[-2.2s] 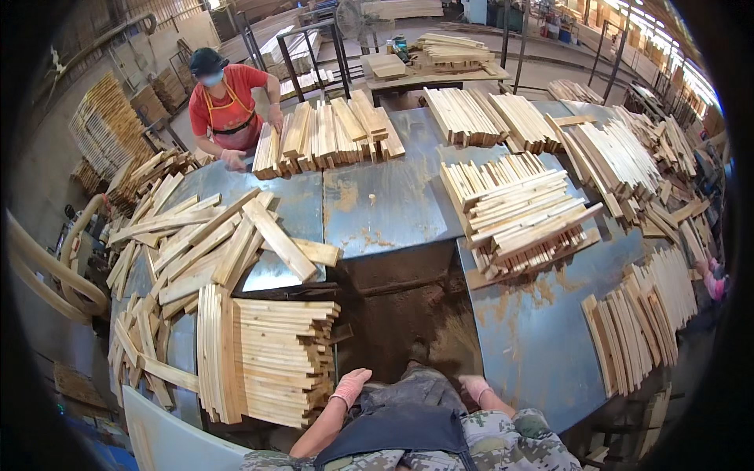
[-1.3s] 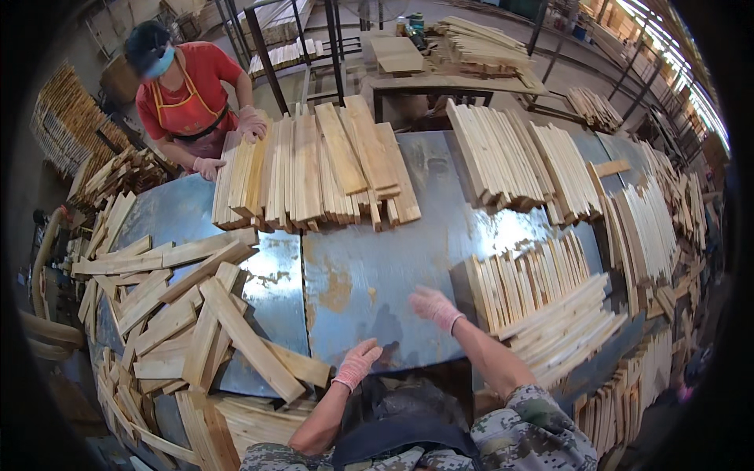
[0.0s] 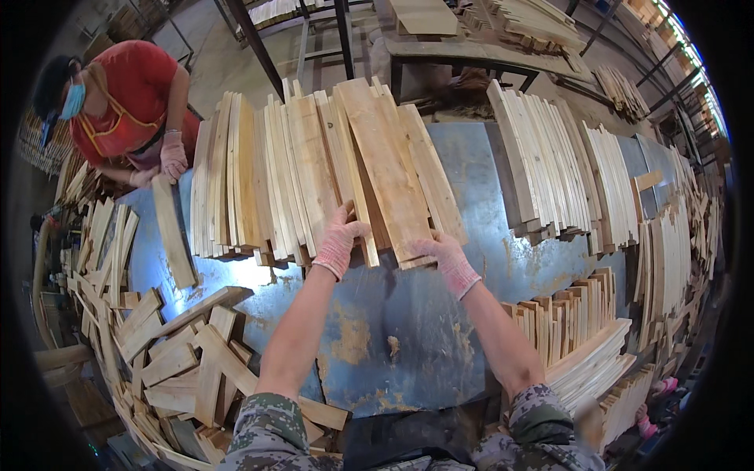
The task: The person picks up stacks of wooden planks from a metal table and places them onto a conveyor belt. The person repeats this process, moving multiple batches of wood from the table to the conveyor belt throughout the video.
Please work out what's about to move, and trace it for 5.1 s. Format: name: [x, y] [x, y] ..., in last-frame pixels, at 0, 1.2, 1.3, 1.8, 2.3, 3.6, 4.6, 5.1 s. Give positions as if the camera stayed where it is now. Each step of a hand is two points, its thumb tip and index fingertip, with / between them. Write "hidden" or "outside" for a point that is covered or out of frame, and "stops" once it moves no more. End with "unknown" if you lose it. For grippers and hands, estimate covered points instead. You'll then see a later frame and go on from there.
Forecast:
reddish wooden plank: [384, 171] [403, 191] [406, 184] [519, 288] [565, 345] hidden hidden [569, 347]
small bunch of planks: [351, 177] [310, 167] [311, 161] [307, 164] [301, 171] [324, 443] outside outside
flat pale wooden plank: [232, 364] [232, 364] [232, 364] [232, 364] [232, 364] [232, 364] [232, 364] [298, 390]
left hand: [365, 227]/[353, 204] [343, 222]/[308, 196] [342, 221]/[309, 194] [331, 217]/[304, 183] [322, 225]/[308, 201] outside/[350, 461] outside outside
right hand: [415, 240]/[413, 238] [418, 278]/[440, 243] [408, 247]/[426, 225] [514, 303]/[532, 290] [561, 345]/[579, 340] outside/[338, 458] outside/[328, 459] [345, 457]/[346, 444]

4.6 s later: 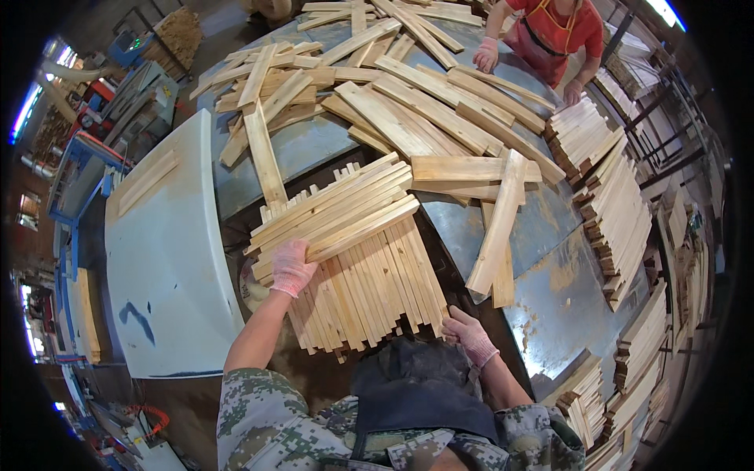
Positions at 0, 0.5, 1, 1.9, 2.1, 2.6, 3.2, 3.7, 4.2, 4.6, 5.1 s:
small bunch of planks: [344, 235] [368, 245] [396, 228] stops
flat pale wooden plank: [498, 224] [502, 254] [485, 243] [510, 220] [507, 211] stops
large batch of pale planks: [619, 224] [619, 224] [619, 224] [619, 224] [619, 224] [623, 235] [623, 232] [626, 236] [606, 257] [586, 286] [563, 300]
left hand: [314, 262]/[308, 246] [327, 262]/[313, 231] [472, 300]/[452, 271] [544, 242]/[533, 218] [575, 259]/[568, 238] [593, 238]/[581, 222] [595, 239]/[587, 220] [597, 251]/[592, 223] [559, 256]/[558, 223] [524, 290]/[528, 257] [526, 264]/[517, 252]
right hand: [446, 321]/[444, 311] [470, 324]/[467, 318] [509, 347]/[502, 349] [552, 279]/[545, 271] [612, 292]/[613, 287] [624, 306]/[621, 310] [631, 290]/[625, 290] [636, 285]/[630, 297] [605, 313]/[598, 324] [569, 354]/[562, 362] [553, 364]/[542, 366]

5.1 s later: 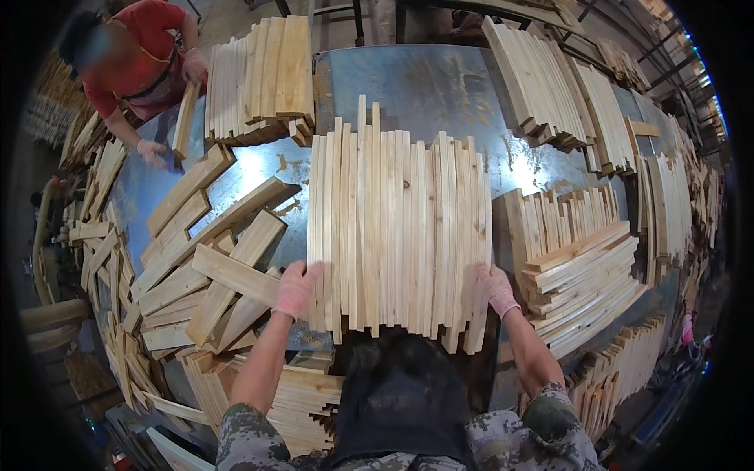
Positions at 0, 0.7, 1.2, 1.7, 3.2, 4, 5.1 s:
large batch of pale planks: [398, 230] [403, 228] [403, 247] [359, 298] outside outside outside
left hand: [322, 271]/[308, 270] [317, 238]/[325, 240] [328, 257]/[331, 239] [298, 367]/[275, 321] outside outside outside
right hand: [480, 261]/[477, 267] [485, 243]/[484, 232] [497, 269]/[491, 262] [499, 235]/[501, 237] outside outside outside

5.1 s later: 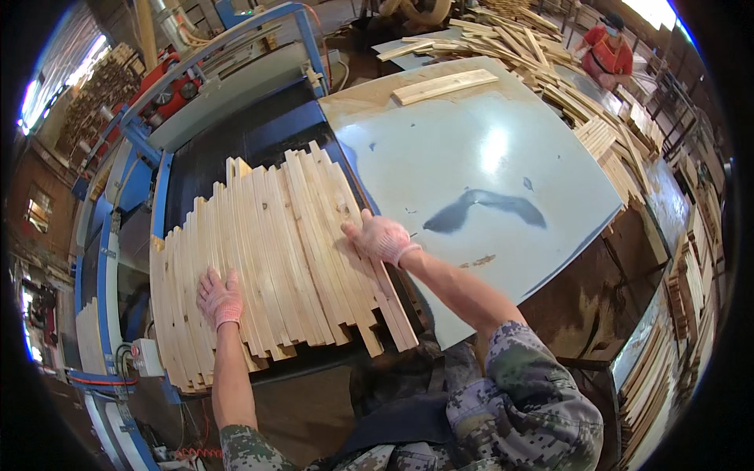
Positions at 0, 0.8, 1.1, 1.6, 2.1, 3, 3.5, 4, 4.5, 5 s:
large batch of pale planks: [309, 250] [297, 251] [300, 244] [311, 239] [262, 146] [262, 146] hidden hidden hidden hidden
left hand: [232, 272]/[206, 269] [186, 365]/[163, 370] [164, 360]/[142, 365] [154, 356]/[133, 355] [297, 394]/[308, 389] [355, 347]/[353, 349] [442, 345]/[431, 347] [496, 335]/[486, 338] [572, 327]/[564, 325] [632, 388]/[625, 389]
right hand: [349, 229]/[369, 231] [402, 329]/[389, 274] [396, 313]/[382, 258] [399, 274]/[402, 254] [389, 316]/[392, 294] [457, 409]/[454, 412] [491, 421]/[484, 423] [538, 405]/[531, 405] [572, 409]/[565, 412] [596, 441]/[590, 442]

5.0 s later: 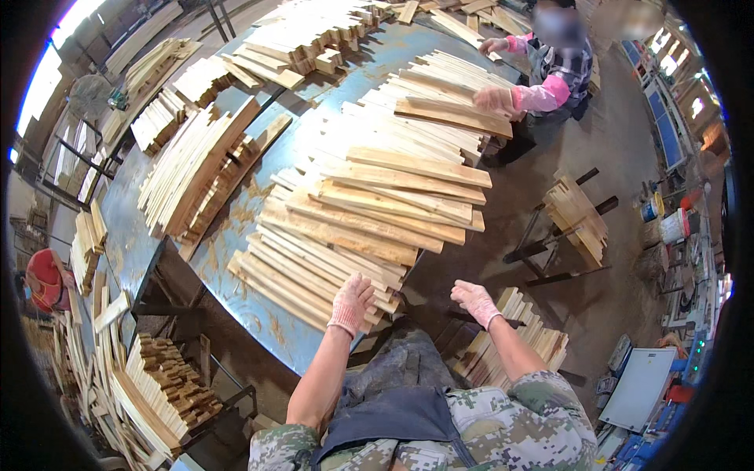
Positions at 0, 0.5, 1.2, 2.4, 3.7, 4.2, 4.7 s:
bundle of brownish planks: [377, 206] [382, 204] [388, 200] [385, 198] [535, 356] [515, 365] [508, 356]
left hand: [354, 276]/[359, 274] [368, 238]/[372, 249] [407, 221]/[393, 238] [387, 208]/[355, 206] [527, 389]/[526, 340] [513, 369]/[509, 352] [500, 365]/[499, 349]
right hand: [454, 293]/[456, 284] [474, 180]/[484, 167] [451, 222]/[449, 230] [400, 165]/[413, 174] [566, 375]/[565, 366] [533, 370]/[528, 378] [524, 363]/[519, 372]

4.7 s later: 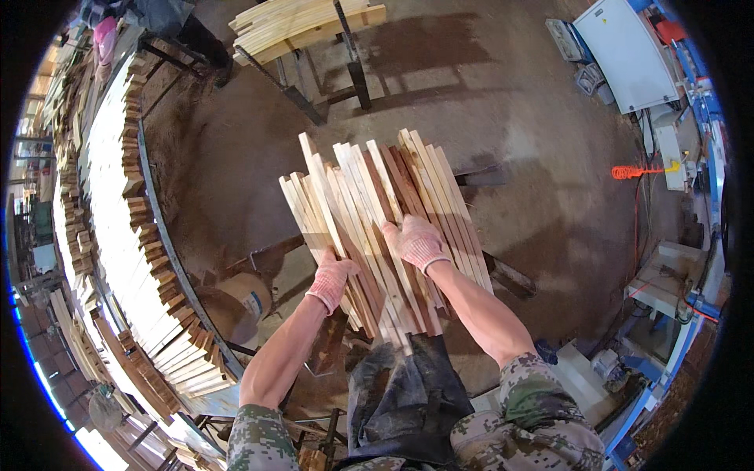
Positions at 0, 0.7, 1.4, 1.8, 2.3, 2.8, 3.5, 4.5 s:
bundle of brownish planks: [371, 235] [380, 236] [390, 226] stops
large batch of pale planks: [165, 324] [165, 324] [165, 324] [165, 324] [179, 335] [178, 344] [198, 356] [201, 373]
left hand: [358, 266]/[347, 245] [372, 270]/[366, 264] [241, 389]/[244, 379] [238, 380]/[245, 374] [214, 363]/[224, 367] [210, 370]/[216, 369] [202, 396]/[214, 387] [214, 402]/[224, 390]
right hand: [387, 229]/[408, 233] [418, 323]/[419, 329] [267, 377]/[268, 368] [205, 351]/[204, 349] [167, 236]/[178, 212] [175, 266]/[185, 245] [163, 308]/[166, 292] [173, 322]/[188, 318]

